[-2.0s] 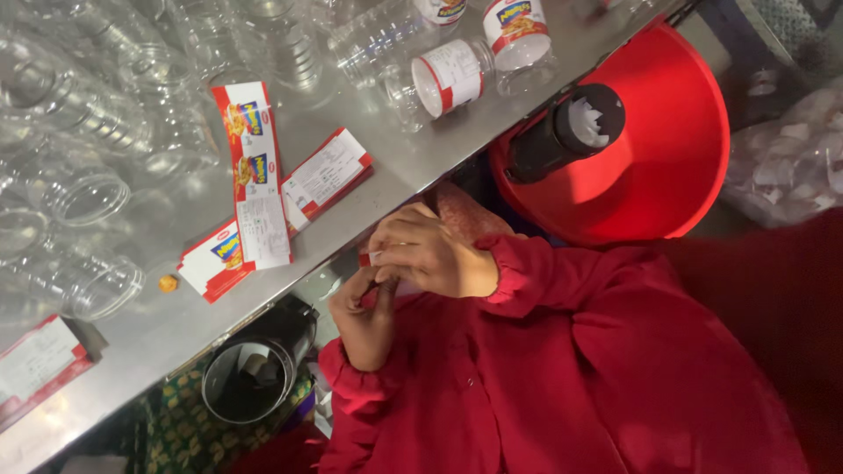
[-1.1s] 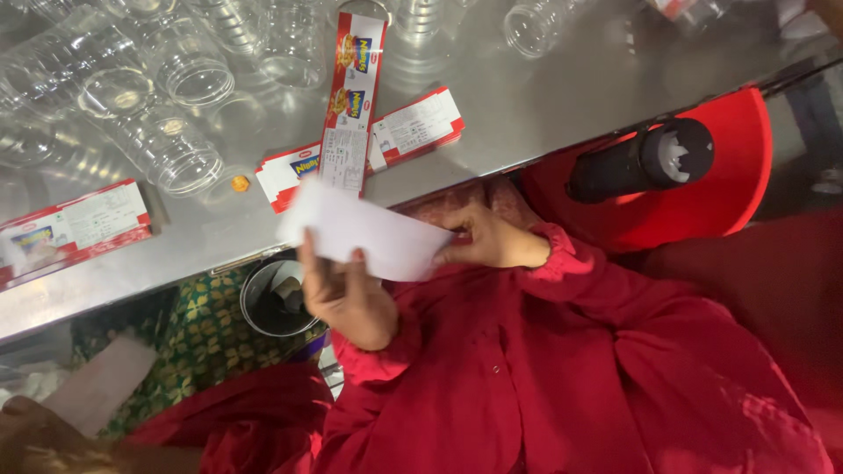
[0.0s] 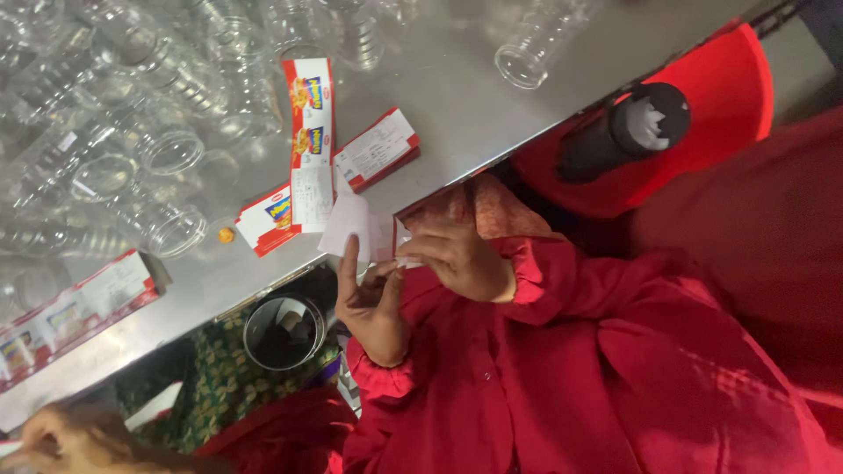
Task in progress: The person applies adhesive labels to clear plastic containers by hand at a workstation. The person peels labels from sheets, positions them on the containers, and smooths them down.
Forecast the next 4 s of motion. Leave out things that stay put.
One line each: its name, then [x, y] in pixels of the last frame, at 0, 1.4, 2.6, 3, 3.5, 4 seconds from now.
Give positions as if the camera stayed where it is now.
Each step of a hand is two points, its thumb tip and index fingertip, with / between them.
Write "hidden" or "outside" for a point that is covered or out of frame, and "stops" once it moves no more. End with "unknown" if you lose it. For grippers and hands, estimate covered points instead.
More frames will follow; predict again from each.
red and white Nibbles label: [366, 234] [402, 258] [414, 252] [389, 221] [423, 180] [433, 203]
left hand: [402, 274]/[354, 238] [367, 292]/[367, 247] [211, 337]/[181, 346] [287, 195]/[194, 193] [312, 168]/[222, 141] [327, 159]/[251, 122]
right hand: [414, 257]/[401, 247] [508, 149]/[514, 143] [394, 233]/[396, 236] [370, 204]/[365, 207] [397, 170]/[393, 175] [412, 197]/[414, 201]

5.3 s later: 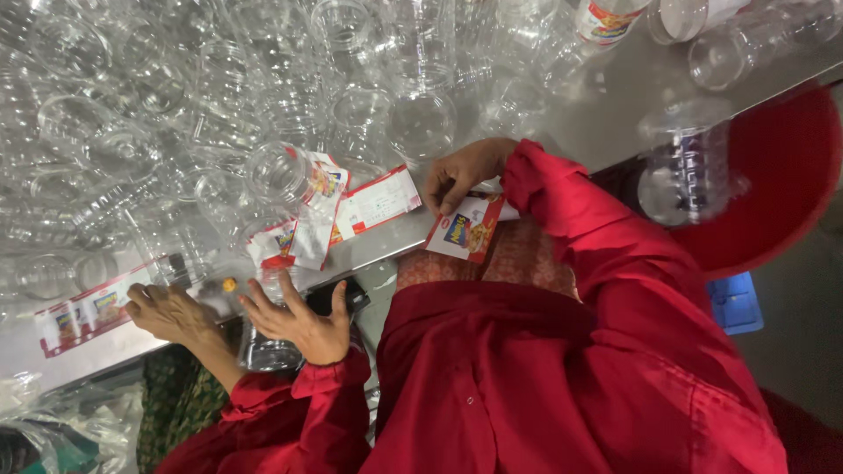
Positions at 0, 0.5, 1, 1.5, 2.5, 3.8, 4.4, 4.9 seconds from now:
red and white Nibbles label: [466, 228] [663, 199] [708, 246] [725, 246] [676, 281] [621, 304] [587, 271] [504, 299]
clear plastic jar: hidden hidden hidden hidden hidden [464, 233] [481, 288] [481, 287]
clear plastic jar: hidden hidden [596, 199] [584, 188] [569, 21] hidden hidden hidden
left hand: [342, 278]/[279, 268] [393, 265]/[364, 245] [439, 260]/[435, 253] [576, 244]/[575, 200] [569, 61]/[552, 29] [468, 257]/[470, 220] [482, 278]/[453, 225] [476, 296]/[467, 239]
right hand: [447, 218]/[446, 221] [605, 172]/[588, 169] [726, 211]/[717, 211] [763, 198]/[752, 180] [695, 258]/[699, 221] [622, 277]/[614, 256] [586, 249]/[591, 254] [508, 278]/[517, 270]

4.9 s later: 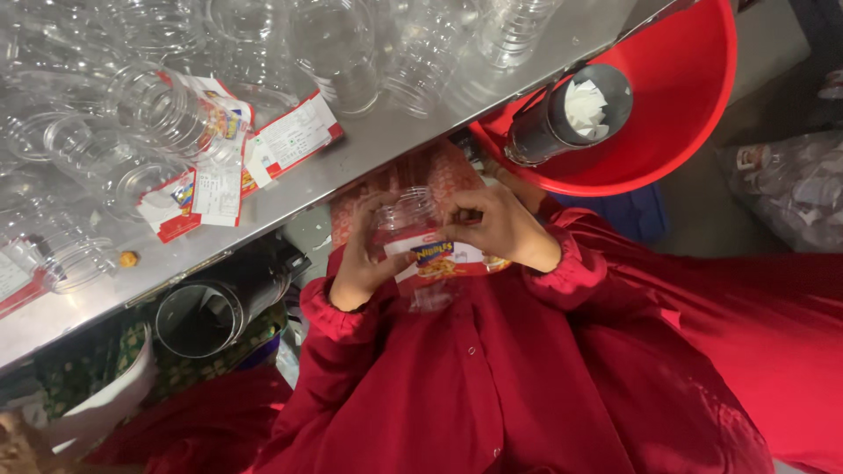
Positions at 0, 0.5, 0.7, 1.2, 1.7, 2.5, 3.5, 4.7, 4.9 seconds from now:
red and white Nibbles label: [441, 258] [428, 254] [418, 251] [378, 219] [375, 233] [366, 218] hidden hidden hidden
red and white Nibbles label: [221, 151] [221, 151] [221, 151] [221, 151] [221, 151] [221, 151] [221, 151] [280, 151] [306, 226]
clear plastic jar: [416, 248] [415, 249] [414, 249] [397, 237] [363, 202] [375, 216] hidden hidden hidden
left hand: [411, 258]/[394, 197] [408, 258]/[394, 204] [406, 252]/[391, 202] [331, 220]/[343, 212] [321, 236]/[331, 243] [372, 253]/[362, 261] [310, 190]/[243, 173] [288, 244]/[278, 232] [279, 277]/[272, 258]
right hand: [442, 234]/[452, 225] [431, 230]/[439, 216] [431, 228]/[441, 212] [441, 246]/[418, 205] [434, 259]/[412, 236] [404, 219]/[430, 145] outside [327, 215]/[311, 196] [334, 202]/[329, 195]

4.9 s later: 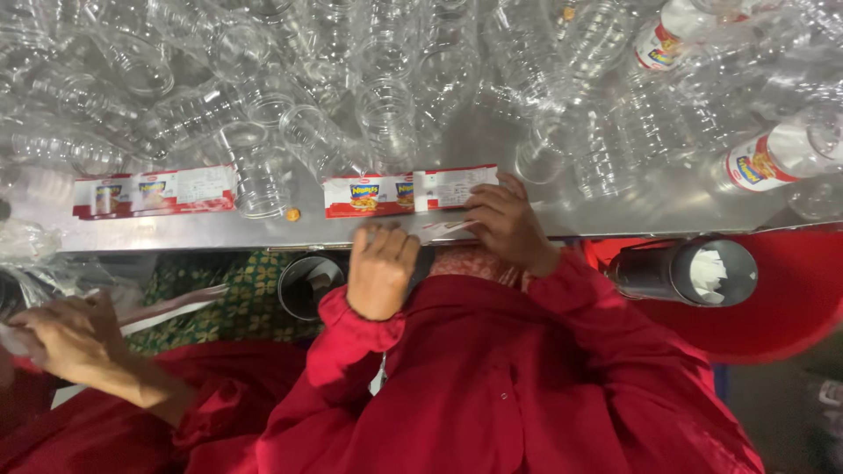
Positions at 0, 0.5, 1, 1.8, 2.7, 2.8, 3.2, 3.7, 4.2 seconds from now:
red and white Nibbles label: [445, 230] [459, 261] [502, 275] [504, 238] [505, 271] [511, 276] [529, 251] [525, 253] [518, 244]
left hand: [406, 257]/[411, 241] [425, 266]/[409, 230] [483, 280]/[476, 272] [476, 240]/[478, 233] [508, 284]/[510, 274] [510, 286]/[515, 274] [489, 264]/[490, 241] [492, 288]/[493, 230] [509, 288]/[502, 236]
right hand: [466, 224]/[466, 216] [492, 249]/[500, 226] [493, 266]/[496, 252] [558, 198]/[559, 186] [514, 272]/[517, 268] [531, 266]/[529, 268] [545, 278]/[546, 247] [513, 296]/[529, 268] [522, 285]/[520, 275]

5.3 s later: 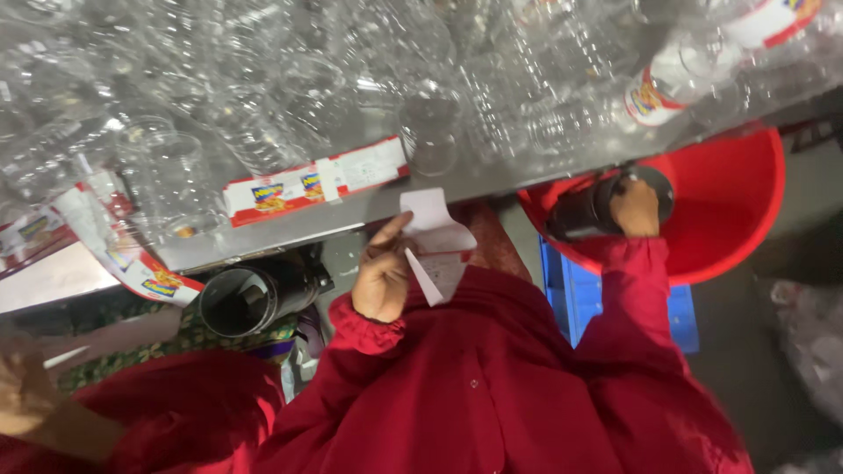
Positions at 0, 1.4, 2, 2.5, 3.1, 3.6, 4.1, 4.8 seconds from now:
red and white Nibbles label: [435, 244] [468, 288] [560, 233] [565, 234] [512, 286] [468, 277] [467, 277] [452, 254]
clear plastic jar: [429, 130] [429, 130] [416, 121] [447, 179] [452, 273] [457, 276] [458, 277] [446, 271]
left hand: [399, 263]/[408, 217] [431, 257]/[435, 259] [417, 109]/[373, 83] [465, 161]/[432, 126] [439, 257]/[435, 219] [446, 274]/[441, 227] [446, 275]/[443, 227] [419, 249]/[410, 248]
right hand: [622, 186]/[618, 178] [477, 267]/[463, 267] [583, 215]/[576, 223] [584, 215]/[575, 214] [524, 261]/[524, 259] [482, 256]/[486, 250] [482, 259]/[487, 251] [489, 288]/[464, 242]

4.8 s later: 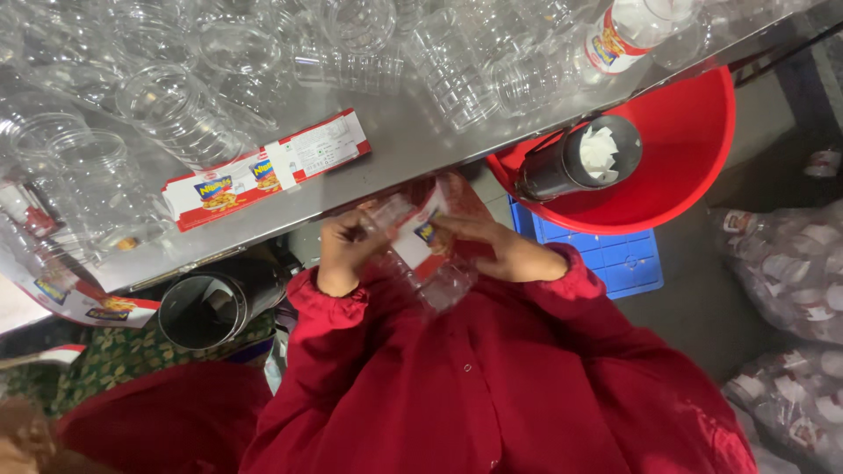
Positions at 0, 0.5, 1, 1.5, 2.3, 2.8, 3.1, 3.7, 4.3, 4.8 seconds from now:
red and white Nibbles label: [425, 233] [399, 208] [422, 216] [421, 218] hidden hidden hidden hidden hidden hidden
red and white Nibbles label: hidden hidden hidden hidden [275, 179] [275, 179] [275, 179] [299, 165] outside [368, 217]
clear plastic jar: [420, 253] [396, 183] [422, 209] [424, 217] hidden hidden hidden hidden hidden hidden
left hand: [390, 232]/[381, 231] [338, 216]/[350, 228] [386, 244]/[390, 248] [401, 251]/[392, 257] [351, 212]/[326, 192] [338, 190]/[303, 145] [330, 193]/[303, 141] [324, 194]/[312, 148] [343, 195]/[301, 138] [373, 235]/[367, 214]
right hand: [467, 265]/[436, 220] [443, 259]/[444, 223] [451, 244]/[446, 225] [454, 225]/[475, 161] outside [358, 178]/[340, 143] [359, 172]/[343, 156] [368, 168]/[362, 160] [469, 124]/[460, 118] [390, 208]/[384, 180]

